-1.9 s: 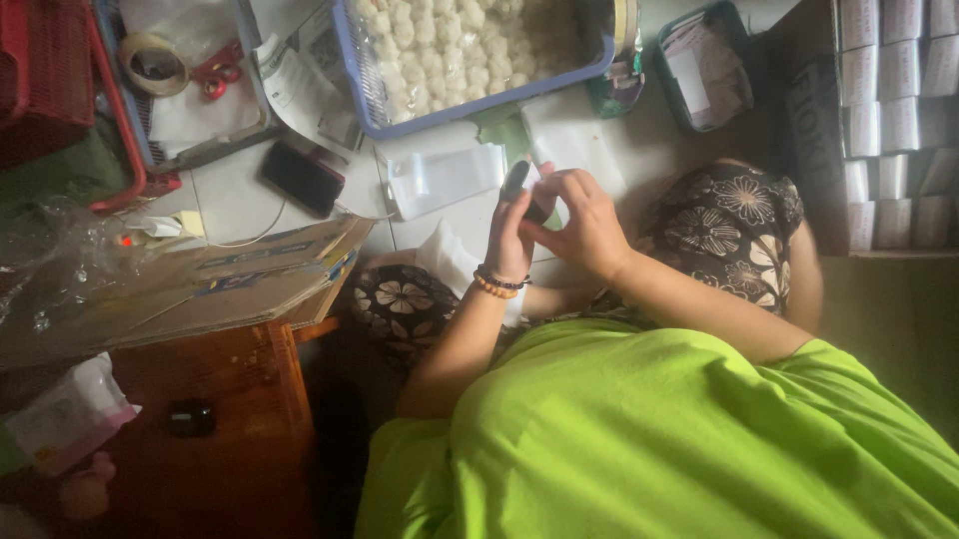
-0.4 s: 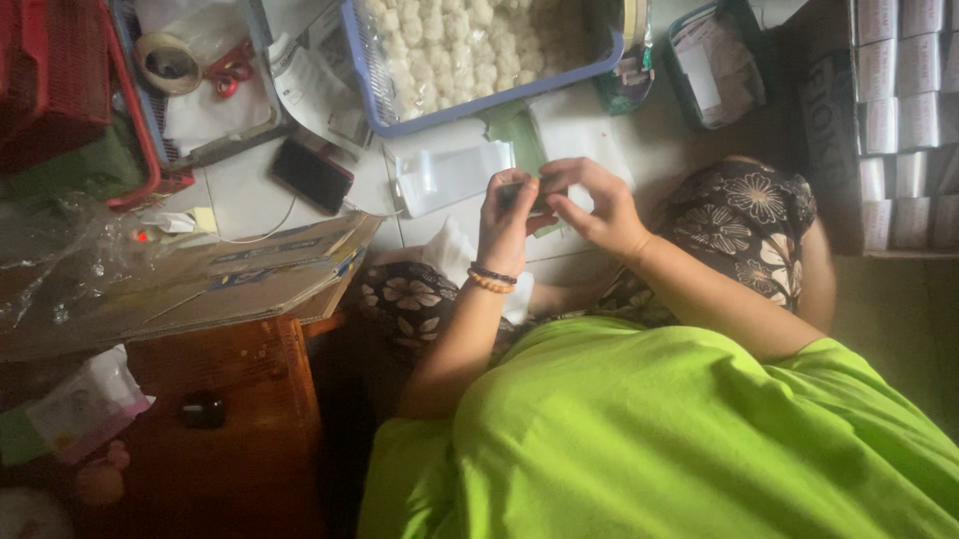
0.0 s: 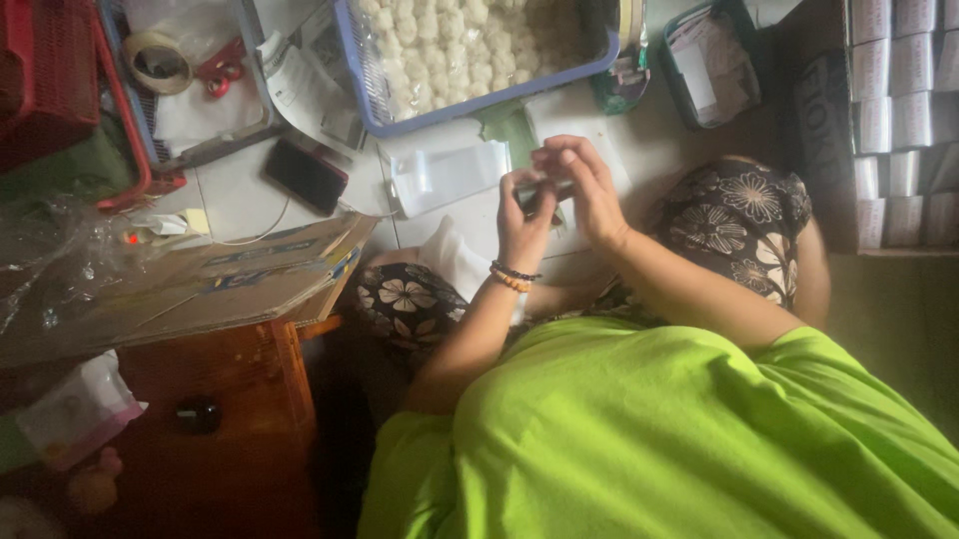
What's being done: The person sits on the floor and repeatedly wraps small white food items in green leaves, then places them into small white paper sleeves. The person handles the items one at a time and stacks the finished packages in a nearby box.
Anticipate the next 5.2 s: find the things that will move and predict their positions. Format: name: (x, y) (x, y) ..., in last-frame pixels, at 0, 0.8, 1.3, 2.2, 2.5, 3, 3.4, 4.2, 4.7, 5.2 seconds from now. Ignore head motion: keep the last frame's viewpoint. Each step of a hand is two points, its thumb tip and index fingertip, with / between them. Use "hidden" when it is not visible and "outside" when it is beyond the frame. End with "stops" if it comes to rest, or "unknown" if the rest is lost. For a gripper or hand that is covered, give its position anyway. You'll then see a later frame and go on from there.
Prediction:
leaf-wrapped package with white label: (536, 195) (534, 199) (536, 196) (541, 192) (546, 201) (580, 210) (566, 244) (902, 175) hidden hidden
left hand: (554, 187)/(536, 177) (542, 191)/(528, 189) (543, 190)/(530, 185) (541, 194)/(530, 182) (548, 207)/(547, 187) (571, 240)/(570, 171) (558, 265)/(524, 162) (504, 220)/(500, 196) (509, 211)/(505, 193) (522, 203)/(516, 186)
right hand: (565, 156)/(551, 144) (633, 60)/(630, 66) (639, 88)/(646, 84) (554, 203)/(569, 192) (563, 223)/(554, 181) (599, 234)/(594, 185) (583, 286)/(571, 208) (958, 127)/(946, 124) (664, 136)/(668, 130) (609, 124)/(614, 123)

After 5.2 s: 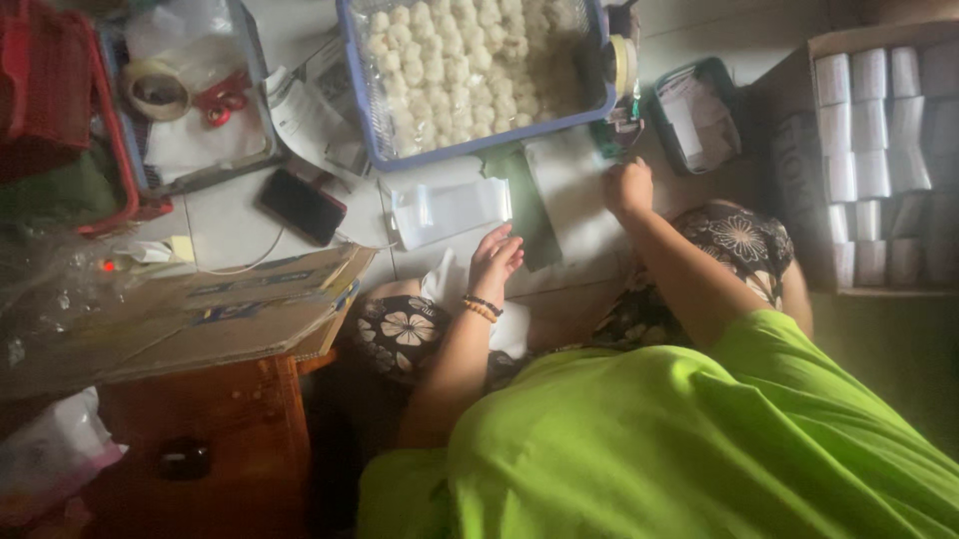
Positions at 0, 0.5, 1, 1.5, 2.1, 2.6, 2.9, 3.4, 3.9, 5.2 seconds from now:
thin translucent plastic sheet: (574, 192) (573, 190) outside (574, 14) (561, 61) (554, 70) (508, 139) (529, 162) (533, 171) (548, 216)
small white food item: hidden hidden hidden hidden hidden (556, 76) (543, 161) (555, 182) (539, 193) (551, 239)
left hand: (518, 238)/(511, 221) (524, 236)/(519, 220) (532, 241)/(529, 225) (537, 244)/(536, 233) (541, 251)/(541, 241) (529, 239)/(525, 225) (513, 203)/(508, 173) (526, 223)/(502, 172) (516, 203)/(545, 184) (527, 220)/(550, 218)
right hand: (600, 166)/(605, 165) (609, 177)/(600, 177) (731, 17)/outside (543, 58)/(558, 5) (552, 76)/(566, 58) (563, 69)/(548, 68) (555, 154)/(531, 128) (566, 178)/(548, 150) (547, 198)/(553, 130) (558, 222)/(561, 216)

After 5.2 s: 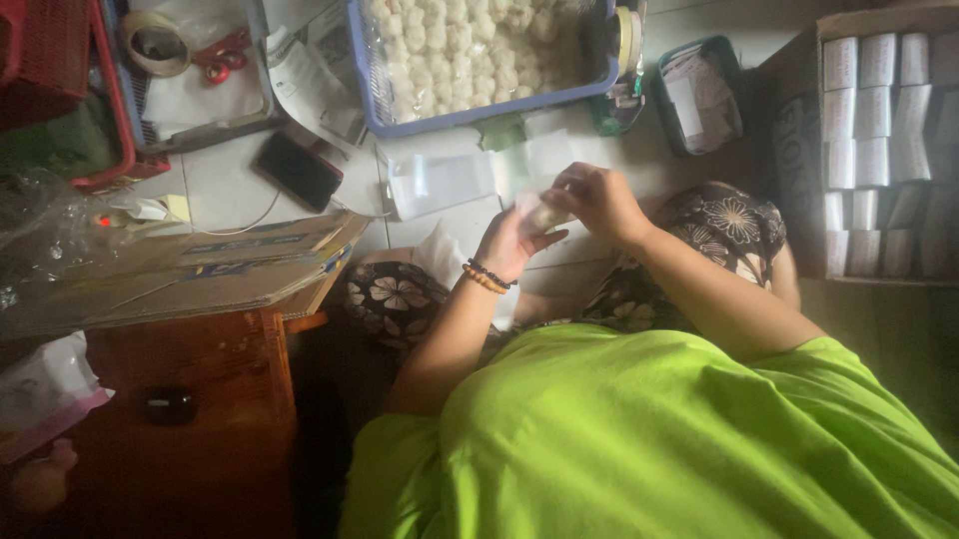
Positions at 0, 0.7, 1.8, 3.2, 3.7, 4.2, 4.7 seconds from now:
thin translucent plastic sheet: (541, 187) (541, 219) (556, 193) (555, 192) (533, 186) (529, 177) (529, 177)
small white food item: (545, 214) (537, 225) (559, 195) (558, 195) (537, 194) stops
green leaf strip: (509, 142) (509, 142) (509, 142) (530, 177) (551, 191) (540, 190) (543, 193)
left hand: (522, 194)/(546, 194) (522, 207)/(547, 191) (506, 216)/(513, 168) (498, 168)/(495, 182) (522, 186)/(524, 168) (536, 184)/(536, 175) (536, 181)/(538, 178)
right hand: (553, 197)/(557, 191) (553, 233)/(539, 211) (564, 212)/(567, 194) (563, 206)/(566, 191) (543, 194)/(542, 185) (541, 199)/(553, 179) (545, 206)/(547, 183)

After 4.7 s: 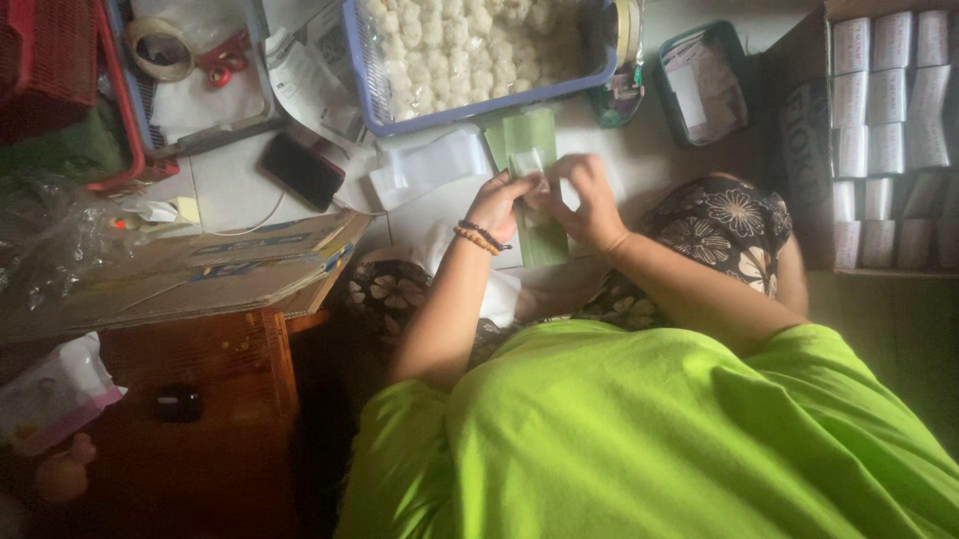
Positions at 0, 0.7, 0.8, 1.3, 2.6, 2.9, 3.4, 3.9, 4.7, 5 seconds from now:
green leaf strip: (535, 190) (535, 193) (537, 190) (543, 182) (533, 162) (528, 150) (513, 135) (501, 151) (529, 161) (538, 163)
clear plastic wrapper strip: (429, 166) (429, 166) (429, 166) (429, 166) (429, 166) (425, 163) (430, 161) (507, 164) (528, 182) (542, 185)
left hand: (536, 175)/(539, 173) (530, 185)/(541, 175) (528, 185)/(540, 173) (530, 182)/(535, 185) (512, 163)/(513, 154) (470, 149)/(457, 147) (476, 165)/(476, 166) (516, 180)/(495, 172) (515, 191)/(497, 163) (519, 198)/(503, 173)
right hand: (545, 201)/(546, 177) (541, 206)/(548, 201) (543, 204)/(551, 202) (546, 215)/(553, 176) (558, 186)/(549, 183) (563, 190)/(556, 187) (547, 169)/(541, 169) (532, 172)/(528, 167) (540, 185)/(533, 181) (677, 102)/(688, 86)

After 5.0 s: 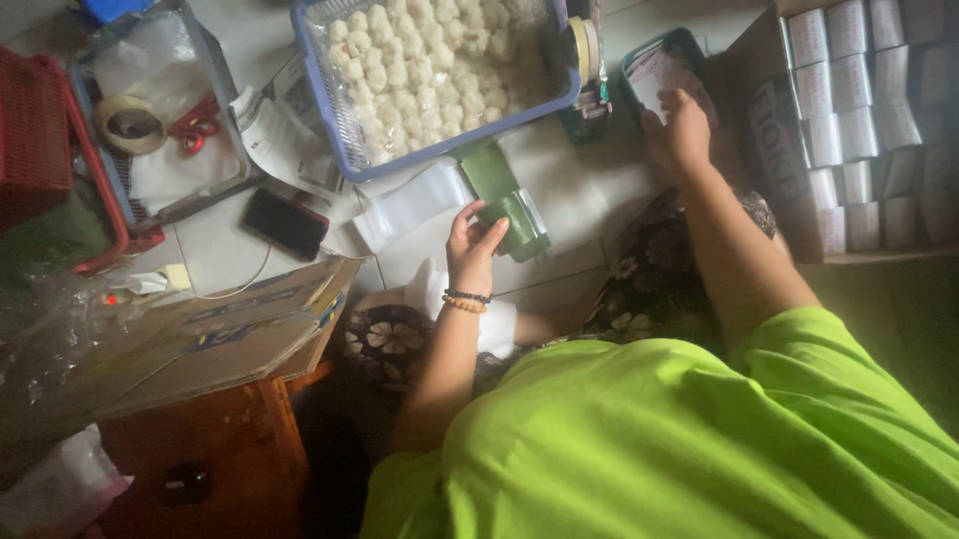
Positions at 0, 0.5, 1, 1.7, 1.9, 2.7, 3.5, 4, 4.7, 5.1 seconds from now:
green leaf strip: (511, 220) (512, 222) (513, 225) (512, 228) (515, 228) (521, 205) (515, 204) (516, 202) (502, 197) (501, 200)
clear plastic wrapper strip: (523, 216) (526, 218) (532, 220) (528, 223) (530, 221) (530, 200) (524, 194) (525, 193) (520, 187) (517, 189)
white paper label with red print: hidden hidden hidden hidden (674, 96) (538, 194) (528, 200) (528, 190) (536, 180) (534, 185)
left hand: (504, 223)/(485, 201) (506, 227)/(489, 204) (505, 228)/(488, 206) (505, 229)/(487, 208) (508, 229)/(489, 207) (526, 205)/(503, 178) (516, 204)/(494, 180) (516, 200)/(492, 177) (503, 198)/(474, 172) (505, 202)/(475, 173)
right hand: (646, 109)/(655, 92) (682, 94)/(684, 84) (694, 80)/(693, 75) (683, 83)/(695, 80) (669, 84)/(690, 83) (550, 198)/(549, 189) (537, 200)/(531, 195) (540, 187)/(538, 186) (549, 176)/(546, 173) (547, 187)/(544, 183)

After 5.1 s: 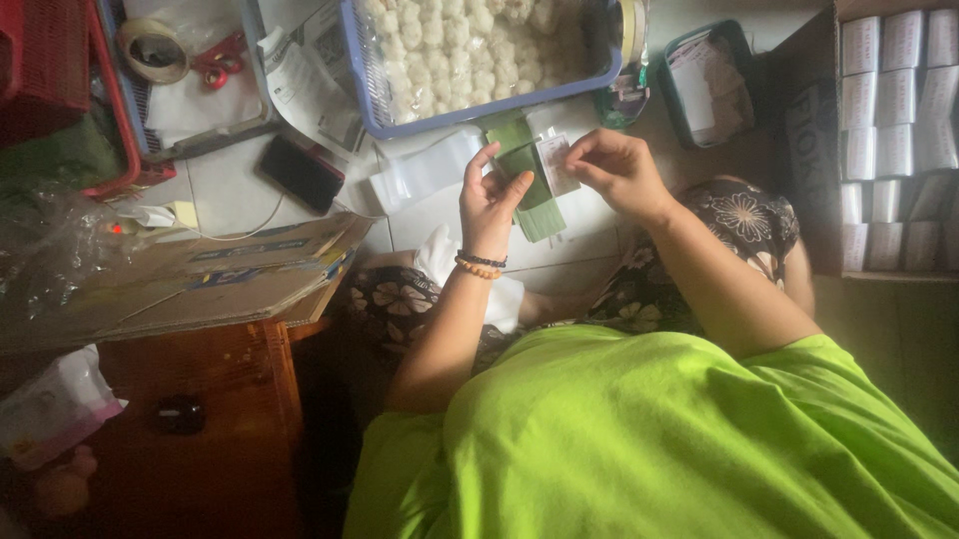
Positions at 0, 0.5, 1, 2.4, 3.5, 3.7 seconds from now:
green leaf strip: (523, 175) (523, 173) (522, 171) (532, 172) (538, 192) (538, 188)
clear plastic wrapper strip: (544, 163) (538, 161) (527, 168) (532, 172) (538, 192) (541, 188)
white paper label with red print: (559, 163) (538, 170) (528, 171) hidden hidden hidden
left hand: (527, 178)/(500, 145) (529, 179)/(498, 144) (532, 182)/(503, 149) (524, 193)/(514, 157) (531, 185)/(524, 151) (530, 181)/(522, 153)
right hand: (572, 167)/(569, 162) (556, 184)/(561, 161) (551, 187)/(550, 174) (551, 181)/(550, 155) (561, 204)/(546, 180) (617, 112)/(611, 97)

